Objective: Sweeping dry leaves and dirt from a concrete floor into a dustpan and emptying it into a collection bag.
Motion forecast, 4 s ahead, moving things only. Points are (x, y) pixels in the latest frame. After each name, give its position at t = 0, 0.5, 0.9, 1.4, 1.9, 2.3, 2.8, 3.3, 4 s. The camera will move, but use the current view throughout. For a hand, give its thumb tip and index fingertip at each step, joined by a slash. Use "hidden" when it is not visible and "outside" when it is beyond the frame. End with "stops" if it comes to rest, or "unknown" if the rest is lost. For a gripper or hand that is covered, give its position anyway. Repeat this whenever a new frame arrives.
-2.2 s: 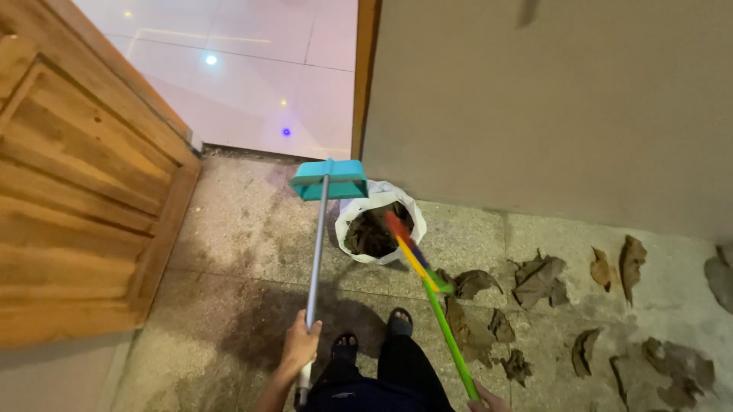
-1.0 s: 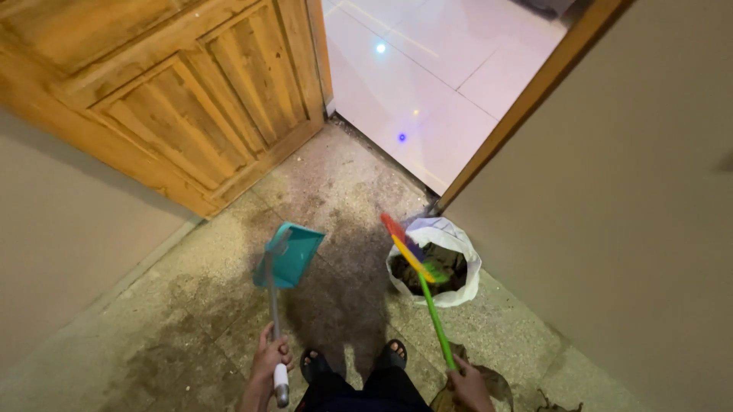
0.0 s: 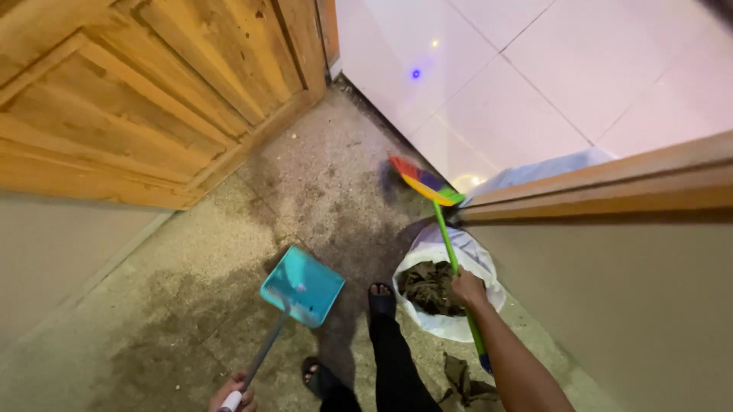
turquoise long-handled dustpan: (299, 290) (300, 259) (294, 267) (277, 283) (260, 287) (250, 289) (238, 303) (231, 329) (222, 368)
multicolored broom with green handle: (438, 208) (411, 215) (380, 227) (371, 240) (378, 239) (362, 198) (307, 249) (321, 286) (294, 318)
left hand: (243, 379)/(242, 369) (209, 374)/(211, 340) (228, 332)/(228, 333) (185, 369)/(179, 363) (178, 380)/(177, 375) (179, 379)/(180, 379) (183, 378)/(180, 378) (178, 409)/outside outside
right hand: (456, 277)/(454, 267) (447, 287)/(447, 276) (425, 296)/(424, 285) (416, 299)/(414, 291) (402, 280)/(400, 288) (401, 259)/(400, 256) (377, 312)/(379, 300) (355, 337)/(357, 342) (343, 352)/(343, 357)

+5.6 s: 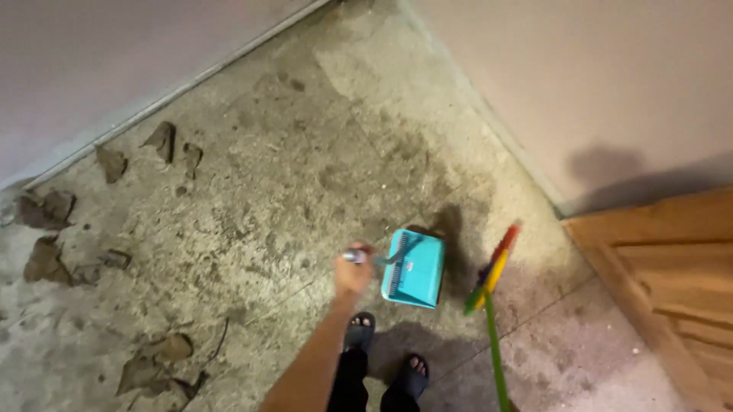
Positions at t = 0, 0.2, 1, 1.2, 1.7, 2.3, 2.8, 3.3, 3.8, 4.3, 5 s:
turquoise long-handled dustpan: (410, 268) (386, 218) (339, 120) (341, 122) (338, 95) (341, 63) (337, 62) (332, 66) (324, 75) (316, 58) (307, 58)
multicolored broom with green handle: hidden (514, 265) (431, 150) (478, 137) (419, 89) (375, 63) (410, 80) (412, 51) (362, 79) (391, 15) (361, 40)
left hand: (368, 250)/(364, 249) (315, 211)/(315, 211) (295, 121)/(293, 124) (292, 135)/(291, 135) (269, 108)/(275, 110) (282, 84)/(291, 83) (284, 85)/(294, 83) (286, 86)/(295, 86) (286, 91)/(295, 93) (277, 93)/(286, 93) (279, 89)/(289, 87)

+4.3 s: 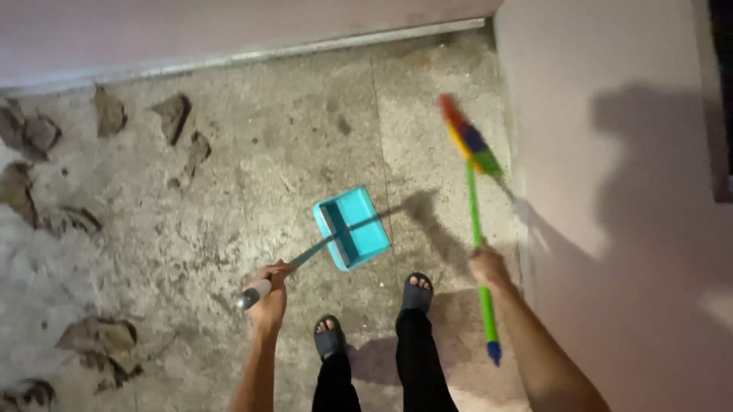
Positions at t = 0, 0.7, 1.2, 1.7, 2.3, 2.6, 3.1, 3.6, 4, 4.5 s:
turquoise long-handled dustpan: (347, 230) (334, 234) (295, 257) (217, 222) (203, 219) (203, 223) (201, 258) (212, 307) (212, 336) (213, 359)
multicolored broom with green handle: (471, 172) (419, 195) (366, 214) (298, 90) (286, 145) (297, 132) (271, 144) (297, 244) (274, 194) (249, 249)
left hand: (278, 270)/(290, 272) (282, 269)/(296, 269) (263, 282)/(271, 281) (163, 313)/(172, 306) (164, 303)/(173, 291) (168, 300)/(177, 288) (173, 320)/(181, 308) (196, 364)/(204, 351) (193, 406)/(198, 393) outside
right hand: (472, 263)/(473, 255) (460, 295)/(461, 274) (432, 317)/(430, 299) (356, 147)/(357, 136) (379, 171)/(375, 164) (362, 170)/(361, 168) (354, 172)/(347, 164) (388, 225)/(381, 221) (344, 215)/(343, 212) (338, 244)/(335, 232)

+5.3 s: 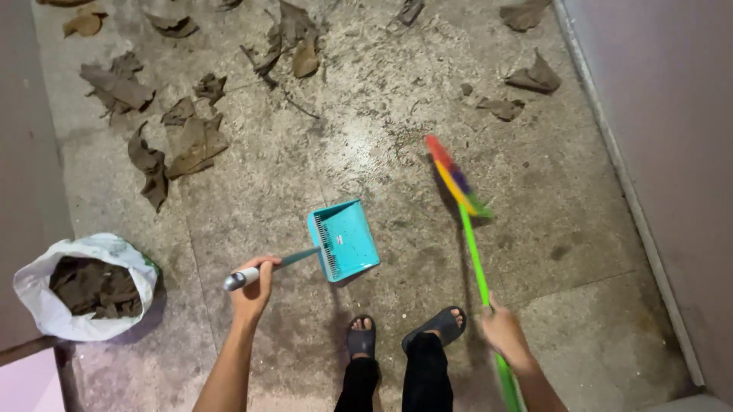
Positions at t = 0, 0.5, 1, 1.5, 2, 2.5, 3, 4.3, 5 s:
turquoise long-handled dustpan: (339, 241) (337, 241) (453, 181) (481, 144) (480, 148) (470, 177) (456, 206) (357, 287) (222, 253)
multicolored broom with green handle: (464, 212) (381, 246) (540, 120) (523, 171) (505, 177) (524, 185) (552, 209) (415, 289) (292, 162)
small narrow dry brown leaf: (502, 108) (502, 108) (486, 137) (470, 166) (454, 197) (445, 212) (428, 225) (351, 271) (256, 258)
left hand: (269, 260)/(279, 264) (268, 260)/(279, 262) (386, 195)/(396, 198) (435, 186)/(446, 187) (438, 185)/(451, 185) (432, 197)/(443, 200) (403, 222)/(413, 221) (318, 351)/(326, 342) (183, 354)/(186, 342)
right hand: (484, 311)/(485, 300) (444, 336)/(441, 323) (570, 211)/(569, 198) (605, 249)/(596, 240) (566, 249)/(564, 255) (556, 280)/(556, 273) (607, 317)/(598, 301) (504, 342)/(494, 326) (391, 197)/(377, 186)

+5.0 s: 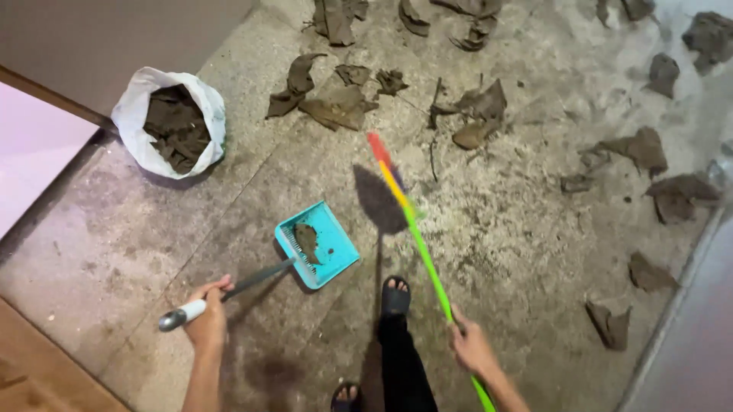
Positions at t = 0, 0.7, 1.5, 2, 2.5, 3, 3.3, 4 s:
turquoise long-handled dustpan: (313, 247) (308, 196) (281, 201) (246, 215) (239, 217) (236, 225) stops
multicolored broom with green handle: (411, 222) (349, 204) (336, 182) (317, 222) (308, 189) (288, 174) (308, 198) (300, 223)
small narrow dry brown leaf: (306, 240) (302, 189) (274, 195) (239, 209) (232, 214) (228, 221) stops
left hand: (219, 294)/(230, 286) (230, 238)/(241, 233) (233, 238)/(242, 230) (191, 264)/(201, 252) (192, 261)/(202, 253) (200, 259)/(207, 252) stops
right hand: (454, 328)/(451, 306) (429, 273)/(420, 259) (409, 262)/(398, 238) (374, 275)/(372, 271) (360, 256)/(357, 240) (345, 237)/(344, 224) (350, 240)/(356, 238) (336, 273)/(346, 273)

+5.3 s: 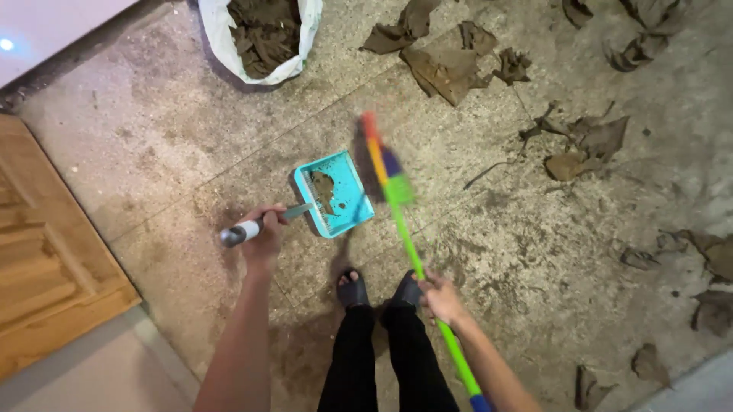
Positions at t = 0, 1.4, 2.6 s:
turquoise long-handled dustpan: (330, 196) (264, 152) (229, 184)
multicolored broom with green handle: (395, 207) (348, 72) (319, 133)
small narrow dry brown leaf: (323, 189) (254, 147) (218, 182)
left hand: (272, 216)/(287, 212) (201, 242)/(210, 233) (195, 239)/(206, 228)
right hand: (422, 285)/(424, 275) (406, 137)/(405, 128) (371, 202)/(372, 187)

